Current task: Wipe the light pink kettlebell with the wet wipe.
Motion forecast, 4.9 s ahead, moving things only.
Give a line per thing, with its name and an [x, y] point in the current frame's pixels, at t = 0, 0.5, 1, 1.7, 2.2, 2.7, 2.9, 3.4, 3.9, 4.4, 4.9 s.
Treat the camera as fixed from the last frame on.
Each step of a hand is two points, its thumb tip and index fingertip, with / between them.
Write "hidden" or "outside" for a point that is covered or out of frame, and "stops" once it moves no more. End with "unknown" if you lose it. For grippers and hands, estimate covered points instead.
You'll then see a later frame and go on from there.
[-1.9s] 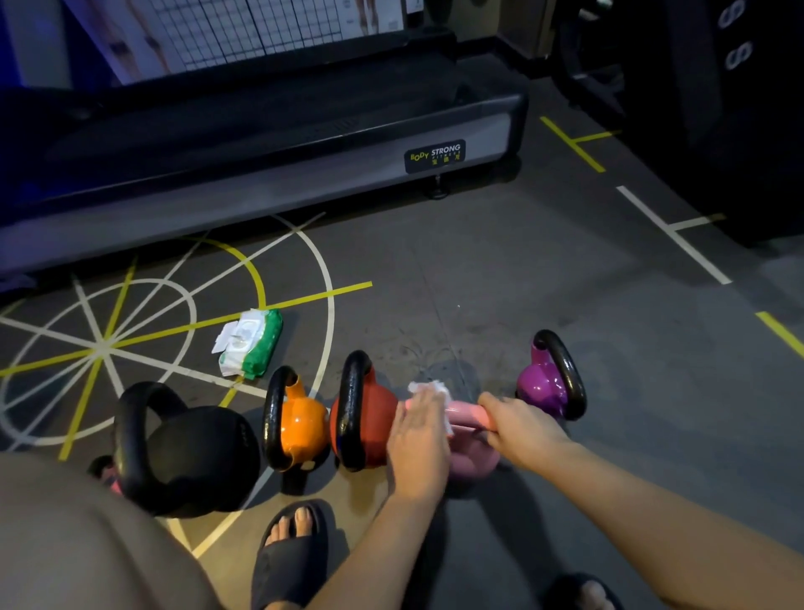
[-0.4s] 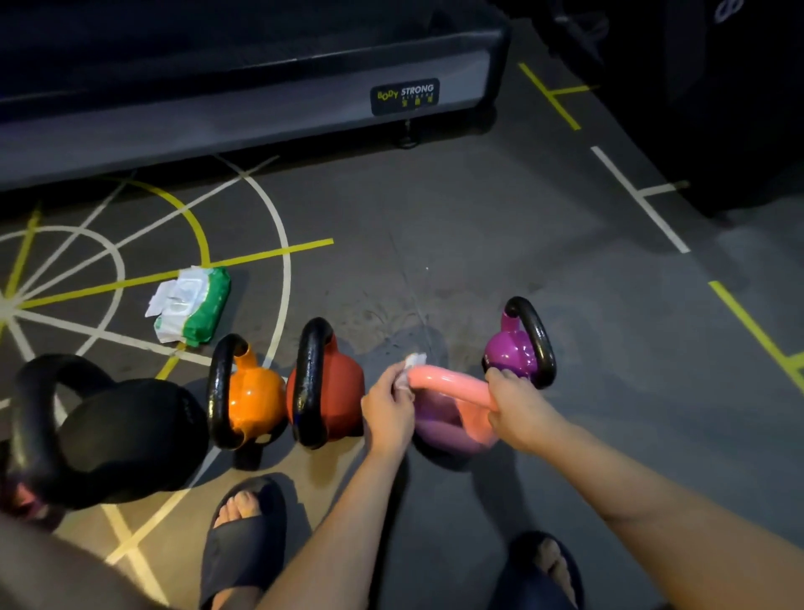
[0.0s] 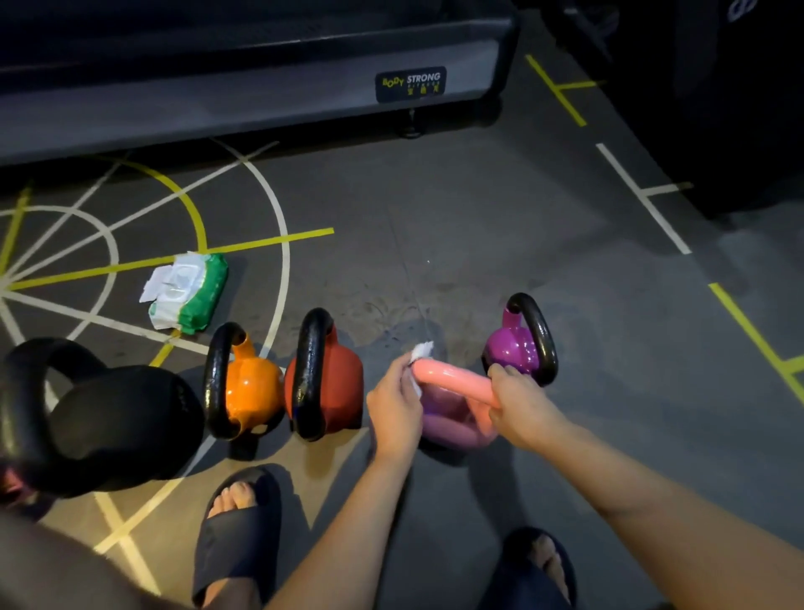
white wet wipe: [420, 357] [420, 407] [426, 359] [443, 354] [540, 397] [459, 375] [432, 355] [427, 361] [460, 409] [442, 399] [426, 405]
left hand: [408, 378]/[418, 361] [405, 395]/[417, 391] [399, 376]/[417, 359] [425, 398]/[441, 348] [532, 445]/[535, 427] [426, 379]/[444, 371] [416, 362]/[434, 362] [422, 379]/[420, 327] [402, 372]/[432, 353] [318, 375]/[380, 369] [432, 367]/[455, 351]
right hand: [493, 405]/[491, 386] [496, 404]/[490, 385] [496, 403]/[492, 384] [521, 437]/[540, 377] [584, 427]/[583, 413] [492, 377]/[473, 362] [451, 358]/[463, 372] [421, 394]/[426, 365] [453, 410]/[451, 401] [428, 406]/[422, 403] [409, 396]/[417, 403]

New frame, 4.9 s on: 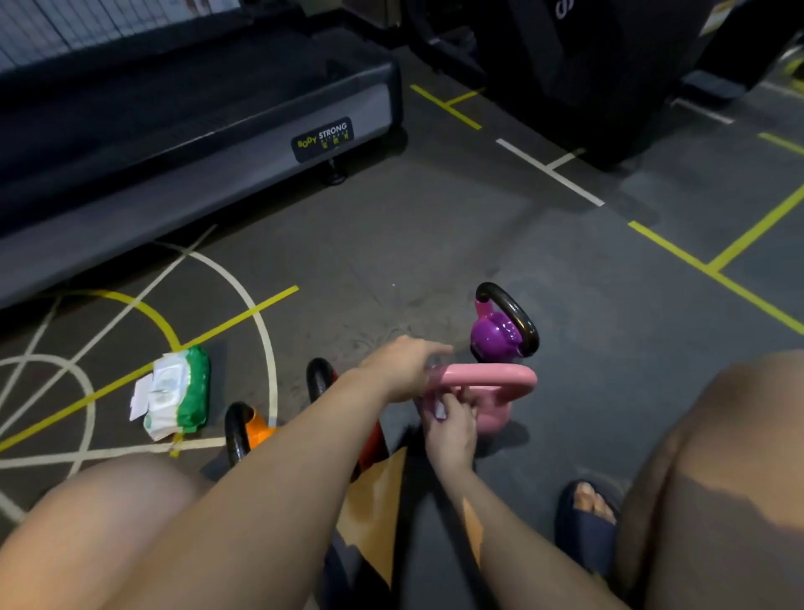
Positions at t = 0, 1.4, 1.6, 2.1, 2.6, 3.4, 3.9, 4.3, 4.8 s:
light pink kettlebell: [475, 395] [447, 385] [444, 384] [445, 385] [444, 386] [443, 385] [446, 386] [444, 384] [448, 380]
white wet wipe: [441, 407] hidden hidden [404, 380] hidden hidden [426, 395] [422, 401] [422, 407]
left hand: [436, 370]/[449, 350] [352, 410]/[405, 377] [355, 415]/[405, 380] [359, 411]/[405, 381] [355, 414]/[402, 381] [375, 410]/[406, 388] [374, 410]/[408, 388] [379, 404]/[404, 388] [407, 384]/[405, 364]
right hand: [424, 405]/[433, 409] [432, 411]/[419, 403] [425, 403]/[423, 403] [424, 409]/[412, 391] [414, 403]/[403, 394] [433, 415]/[425, 409] [425, 390]/[423, 374] [427, 401]/[422, 402] [416, 406]/[405, 385]

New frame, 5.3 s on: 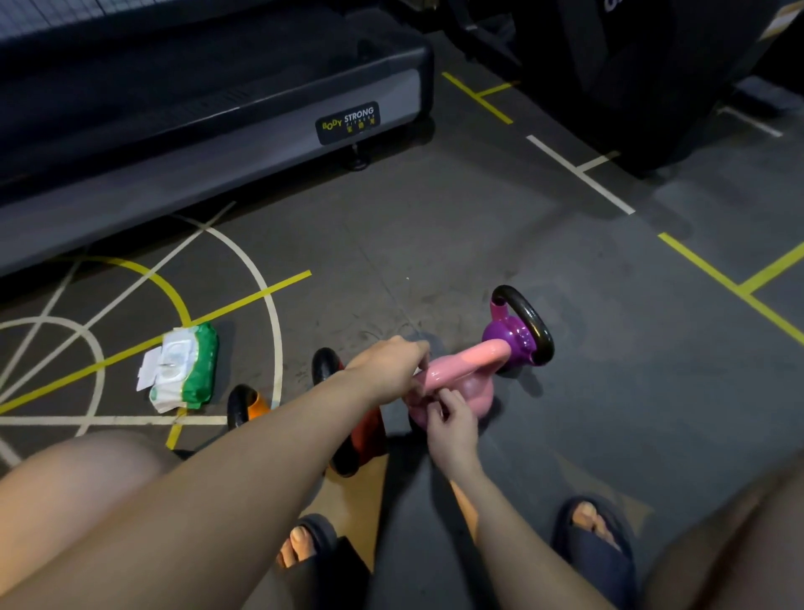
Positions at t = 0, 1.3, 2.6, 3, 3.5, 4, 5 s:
light pink kettlebell: [455, 382] [451, 395] [450, 388] [439, 391] [449, 418] [449, 390] [436, 378]
white wet wipe: hidden [485, 381] [492, 393] [464, 410] [494, 343] [429, 385] [471, 397]
left hand: [417, 395]/[421, 370] [427, 398]/[426, 376] [417, 359]/[431, 348] [414, 355]/[427, 338] [504, 359]/[503, 352] [435, 397]/[430, 397] [471, 390]/[475, 378]
right hand: [438, 409]/[427, 408] [484, 370]/[485, 358] [479, 389]/[486, 392] [456, 410]/[462, 411] [506, 372]/[502, 360] [495, 397]/[485, 386] [501, 374]/[478, 383]

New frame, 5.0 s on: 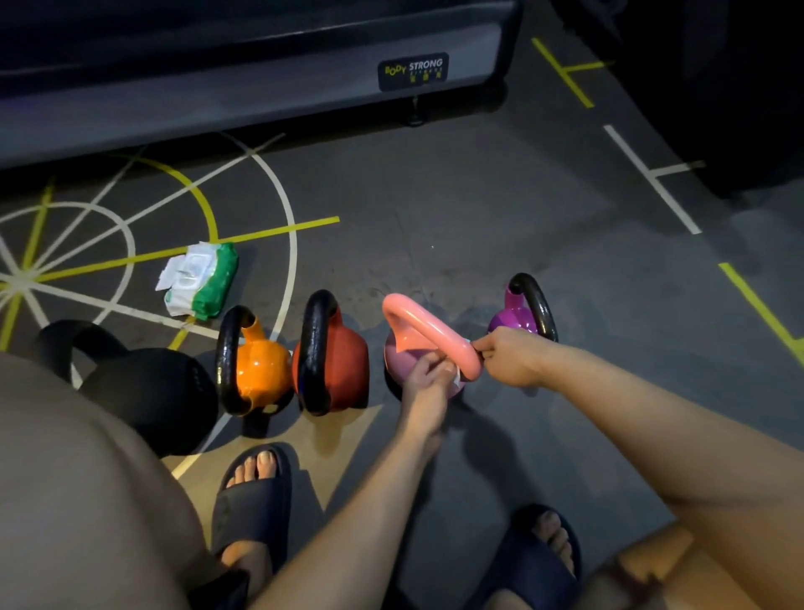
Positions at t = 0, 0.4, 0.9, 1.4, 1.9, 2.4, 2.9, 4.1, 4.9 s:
light pink kettlebell: [422, 346] [422, 342] [424, 344] [424, 346] [428, 347] [428, 345] [433, 341] [437, 351] [424, 389]
white wet wipe: [454, 375] [442, 364] [427, 352] [459, 381] [428, 357] [448, 367] hidden [439, 366] [428, 344]
left hand: [455, 368]/[463, 357] [446, 375]/[451, 368] [430, 357]/[432, 349] [455, 377]/[466, 355] [431, 351]/[433, 345] [449, 364]/[459, 348] [448, 371]/[442, 370] [438, 370]/[446, 358] [405, 325]/[415, 336]
right hand: [487, 359]/[463, 362] [496, 360]/[463, 366] [483, 367]/[463, 366] [481, 363]/[463, 365] [471, 371]/[466, 363] [475, 369]/[466, 362] [478, 372]/[464, 360] [475, 372]/[476, 342] [433, 318]/[428, 331]

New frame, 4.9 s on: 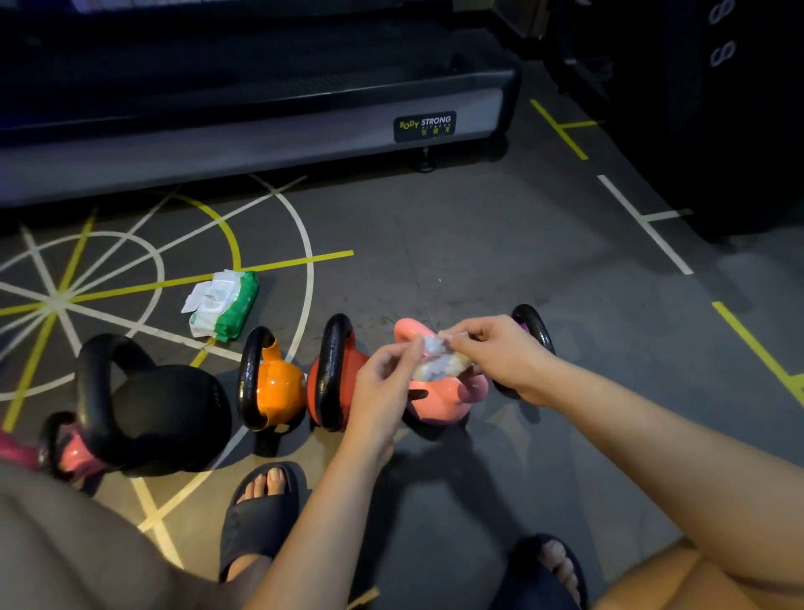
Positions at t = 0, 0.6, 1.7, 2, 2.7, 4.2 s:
light pink kettlebell: [438, 390] [438, 390] [439, 325] [425, 323] [405, 327] [438, 361]
white wet wipe: [438, 360] [462, 366] [503, 348] [481, 341] [449, 332] [479, 359]
left hand: [418, 342]/[427, 353] [455, 370]/[453, 378] [427, 300]/[418, 319] [406, 298]/[401, 317] [403, 300]/[399, 321] [465, 324]/[454, 327]
right hand: [442, 337]/[438, 348] [457, 353]/[457, 364] [522, 345]/[520, 346] [500, 342]/[493, 353] [453, 357]/[455, 335] [457, 369]/[473, 368]

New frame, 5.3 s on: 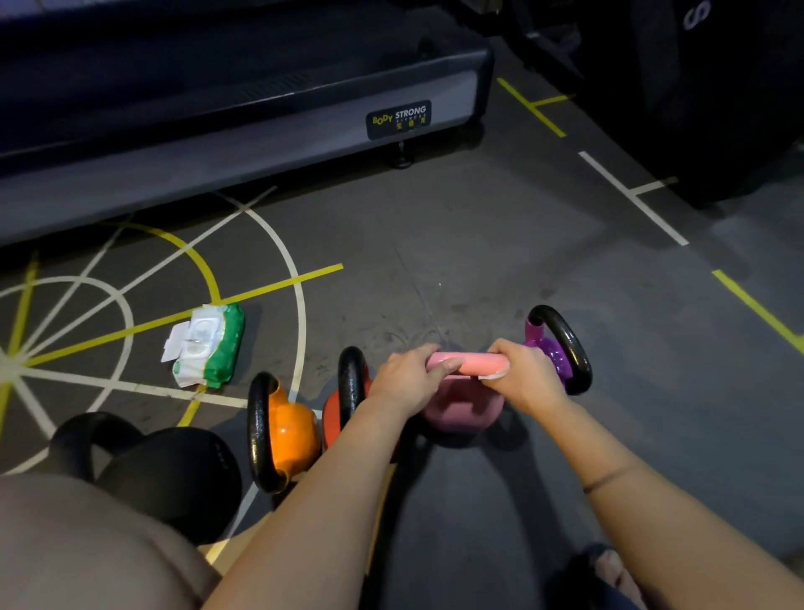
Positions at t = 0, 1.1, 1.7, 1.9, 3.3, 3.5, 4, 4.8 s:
white wet wipe: [495, 374] [483, 374] [455, 370] [463, 367] [425, 362] [415, 368] [444, 355] [358, 330]
left hand: [456, 360]/[440, 351] [428, 393]/[414, 379] [432, 417]/[405, 324] [477, 399]/[455, 300] [438, 365]/[434, 363] [457, 366]/[443, 359] [441, 361]/[435, 362] [373, 333]/[358, 353]
right hand: [479, 374]/[490, 364] [473, 373]/[486, 353] [484, 397]/[461, 308] [514, 370]/[506, 321] [500, 387]/[507, 368] [500, 386]/[505, 369] [500, 388]/[506, 370] [446, 379]/[467, 377]

